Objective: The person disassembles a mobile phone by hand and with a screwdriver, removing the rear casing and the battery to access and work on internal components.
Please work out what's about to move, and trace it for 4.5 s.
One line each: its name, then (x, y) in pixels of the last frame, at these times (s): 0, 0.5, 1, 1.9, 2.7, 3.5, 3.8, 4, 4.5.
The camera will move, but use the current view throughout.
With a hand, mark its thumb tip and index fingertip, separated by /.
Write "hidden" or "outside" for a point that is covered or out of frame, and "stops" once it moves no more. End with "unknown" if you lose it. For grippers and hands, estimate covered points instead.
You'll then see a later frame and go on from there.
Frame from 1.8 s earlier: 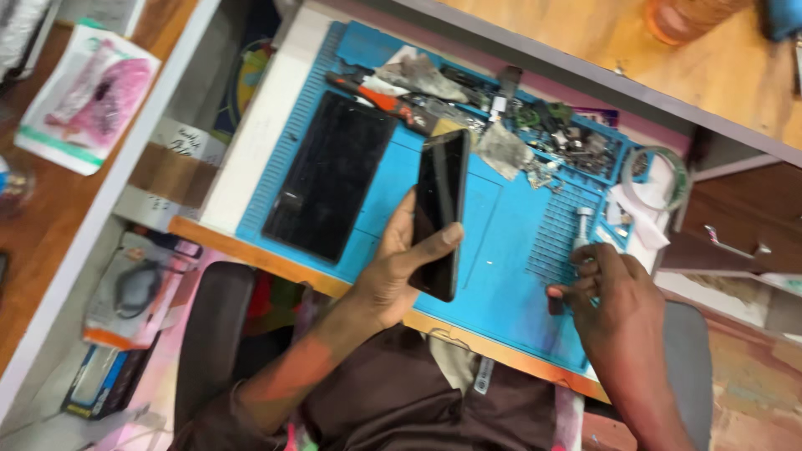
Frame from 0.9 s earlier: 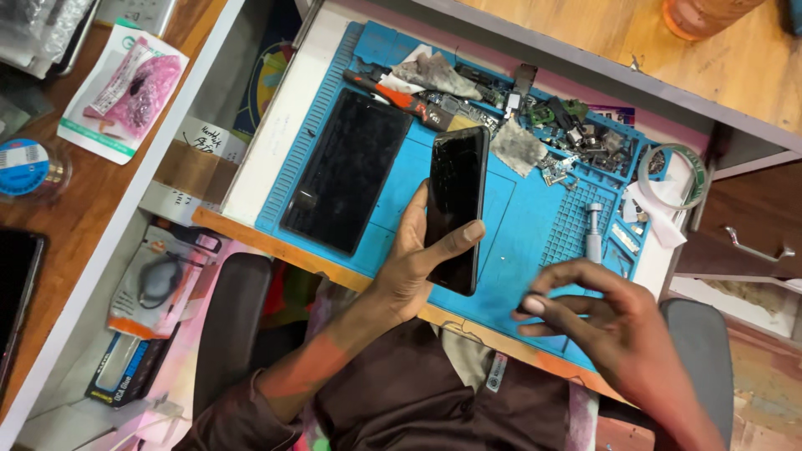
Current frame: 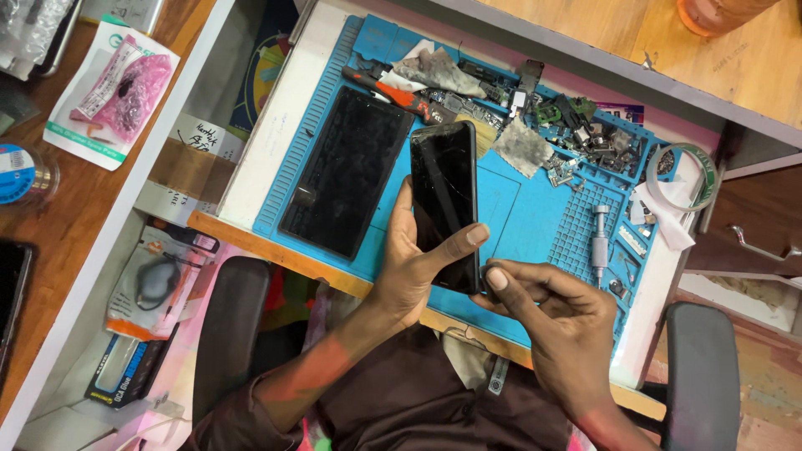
smartphone with cracked screen: (446, 207) (448, 209) (462, 210) (459, 207) (434, 204) (445, 216) (432, 223) stops
small dark pry blade: (484, 279) (486, 279) (496, 264) hidden (557, 235) (493, 280) (488, 280) (488, 277) (487, 289)
left hand: (484, 236)/(454, 175) (486, 234)/(456, 176) (486, 245)/(452, 207) (481, 230)/(455, 198) (476, 226)/(439, 174) (484, 235)/(447, 187) (481, 238)/(431, 202) (479, 246)/(431, 213) (473, 239)/(436, 197)
right hand: (501, 280)/(495, 266) (502, 279)/(496, 265) (494, 267)/(502, 261) (504, 261)/(504, 254) (559, 240)/(565, 207) (506, 281)/(508, 267) (488, 287)/(500, 280) (492, 286)/(501, 275) (502, 288)/(502, 275)

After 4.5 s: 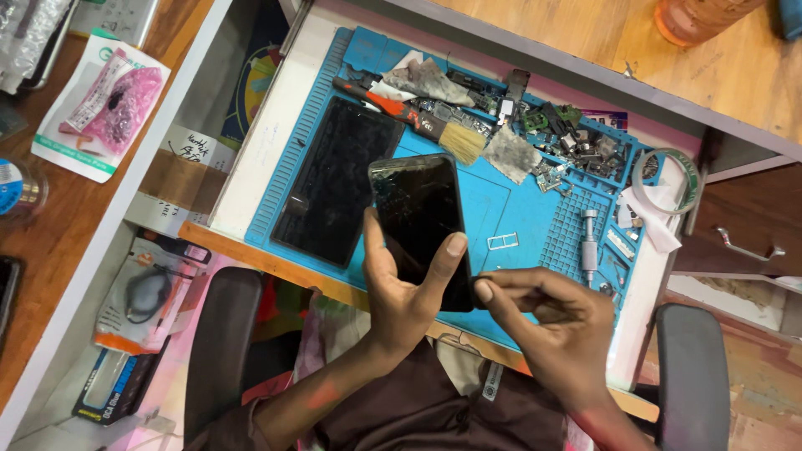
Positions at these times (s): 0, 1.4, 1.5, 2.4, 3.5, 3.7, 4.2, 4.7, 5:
smartphone with cracked screen: (422, 231) (446, 245) (442, 253) (466, 275) (487, 299) (479, 283) (487, 271) (486, 271) (436, 237)
small dark pry blade: (476, 291) (490, 282) (502, 276) (514, 284) (538, 293) (531, 282) (531, 275) (523, 275) (546, 270)
left hand: (460, 242)/(423, 202) (456, 242)/(451, 215) (453, 232)/(458, 226) (498, 323)/(493, 267) (515, 339)/(499, 287) (500, 331)/(495, 270) (505, 298)/(493, 268) (499, 290)/(466, 285) (463, 244)/(453, 220)
right hand: (491, 290)/(491, 276) (503, 280)/(509, 270) (514, 274)/(516, 261) (524, 288)/(531, 283) (534, 286)/(557, 286) (543, 278)/(548, 266) (544, 272)/(561, 259) (530, 264)/(548, 251) (558, 267)/(562, 252)

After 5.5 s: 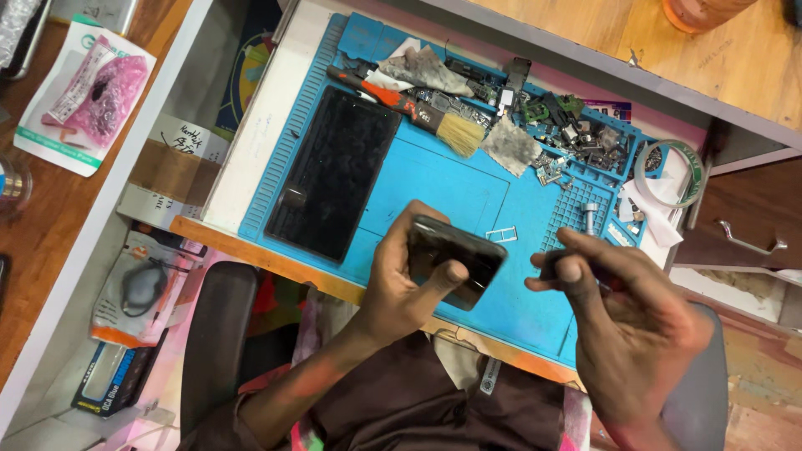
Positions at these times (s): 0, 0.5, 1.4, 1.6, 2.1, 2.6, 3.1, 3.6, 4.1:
smartphone with cracked screen: (454, 261) (461, 265) (473, 271) (473, 274) (478, 285) (490, 286) (486, 296) (495, 293) (501, 287)
small dark pry blade: (551, 266) (521, 274) hidden hidden hidden hidden (539, 303) hidden hidden
left hand: (464, 273)/(447, 244) (473, 274)/(461, 257) (487, 293)/(463, 273) (488, 298)/(462, 277) (490, 311)/(466, 282) (501, 319)/(476, 293) (505, 335)/(480, 291) (520, 323)/(497, 281) (523, 316)/(499, 284)
right hand: (570, 256)/(568, 233) (539, 271)/(545, 255) (534, 291)/(543, 271) (541, 284)/(547, 264) (542, 303)/(548, 279) (534, 317)/(527, 274) (558, 314)/(553, 286) (548, 309)/(552, 281) (554, 330)/(539, 287)

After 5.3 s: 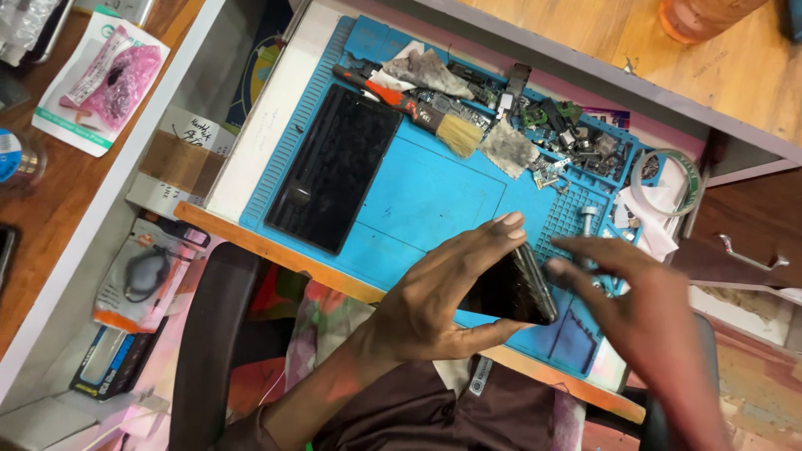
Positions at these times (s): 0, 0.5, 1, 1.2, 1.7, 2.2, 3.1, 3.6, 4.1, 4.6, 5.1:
smartphone with cracked screen: (514, 286) (522, 294) (492, 305) (433, 255) (409, 239) (426, 247) (560, 243) (516, 255) stops
dark phone rear casing: hidden (552, 291) (540, 261) (523, 263) (520, 204) (444, 195) (444, 195) (442, 232) (432, 224) (441, 191) (441, 191)
white SIM tray: hidden hidden hidden hidden hidden hidden (475, 256) (436, 247) stops
silver precision screwdriver: (586, 225) (586, 225) (586, 225) (586, 225) (586, 225) (586, 225) (586, 225) (586, 225) (586, 225) (626, 215) (597, 170)
left hand: (529, 329)/(519, 236) (532, 341)/(531, 245) (494, 348)/(484, 249) (441, 286)/(412, 185) (311, 187)/(374, 142) (344, 249)/(368, 215) (473, 254)/(465, 246) (466, 274)/(435, 194) (456, 272)/(444, 200) (501, 328)/(527, 209) (502, 325)/(533, 238)
right hand: (555, 270)/(557, 244) (558, 292)/(536, 257) (584, 251)/(565, 231) (592, 245)/(569, 226) (592, 243)/(581, 211) (490, 282)/(467, 280) (624, 229)/(567, 208) (540, 253)/(542, 231) (580, 242)/(606, 223) (615, 237)/(620, 214) (597, 218)/(647, 168)

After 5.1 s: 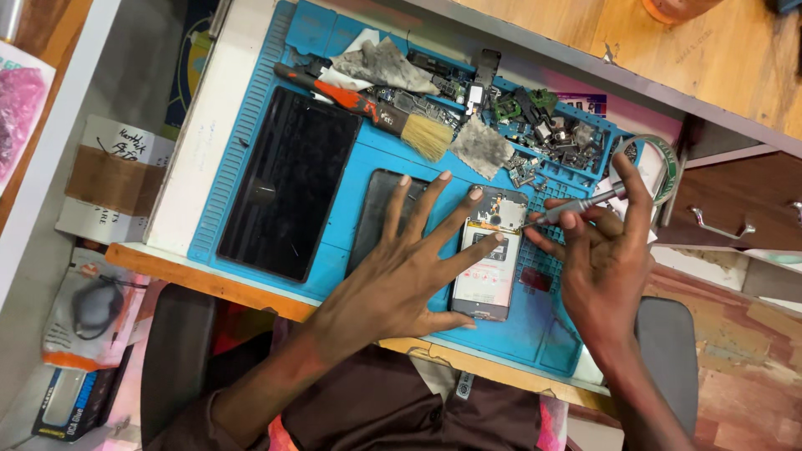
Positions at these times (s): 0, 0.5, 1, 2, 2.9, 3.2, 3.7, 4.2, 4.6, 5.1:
silver precision screwdriver: (570, 209) (532, 228) (534, 231) (551, 234) (538, 227) (510, 235) (577, 204) (561, 194) (537, 197) (518, 210)
left hand: (469, 333)/(500, 240) (471, 332)/(498, 239) (470, 334)/(495, 247) (453, 257)/(463, 242) (473, 276)/(464, 247) (476, 277)/(476, 261) (405, 262)/(400, 247) (385, 249)/(391, 227) (389, 250)/(384, 240) (396, 246)/(380, 246)
right hand: (568, 214)/(622, 158) (535, 232)/(553, 205) (574, 244)/(546, 205) (589, 238)/(580, 196) (564, 231)/(586, 181) (544, 239)/(557, 191) (591, 207)/(652, 166) (578, 203)/(637, 161) (563, 205)/(611, 168) (583, 214)/(587, 170)

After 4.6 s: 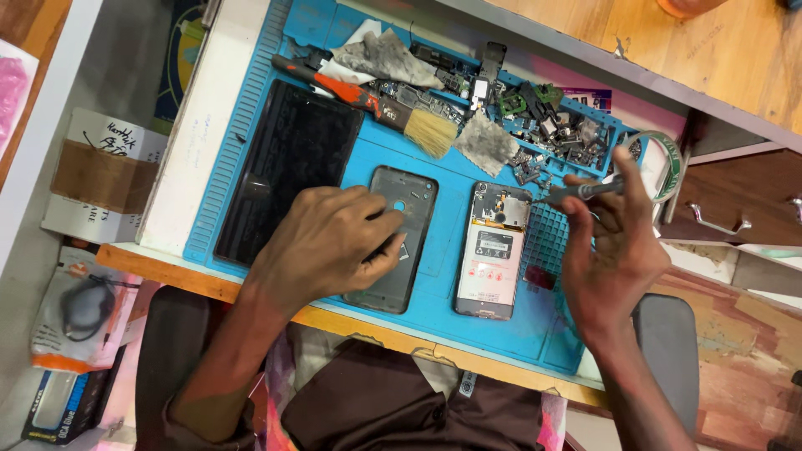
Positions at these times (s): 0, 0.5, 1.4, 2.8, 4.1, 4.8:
silver precision screwdriver: (581, 190) (565, 194) (570, 193) (540, 201) (566, 181) (570, 181)
left hand: (391, 238)/(385, 228) (399, 235)/(383, 234) (434, 249)/(411, 252) (447, 255)/(428, 248) (437, 268)/(421, 258) (466, 332)/(463, 236)
right hand: (571, 193)/(624, 156) (592, 202)/(600, 157) (616, 203)/(608, 151) (534, 210)/(591, 148) (543, 182)/(585, 152) (615, 182)/(618, 123)

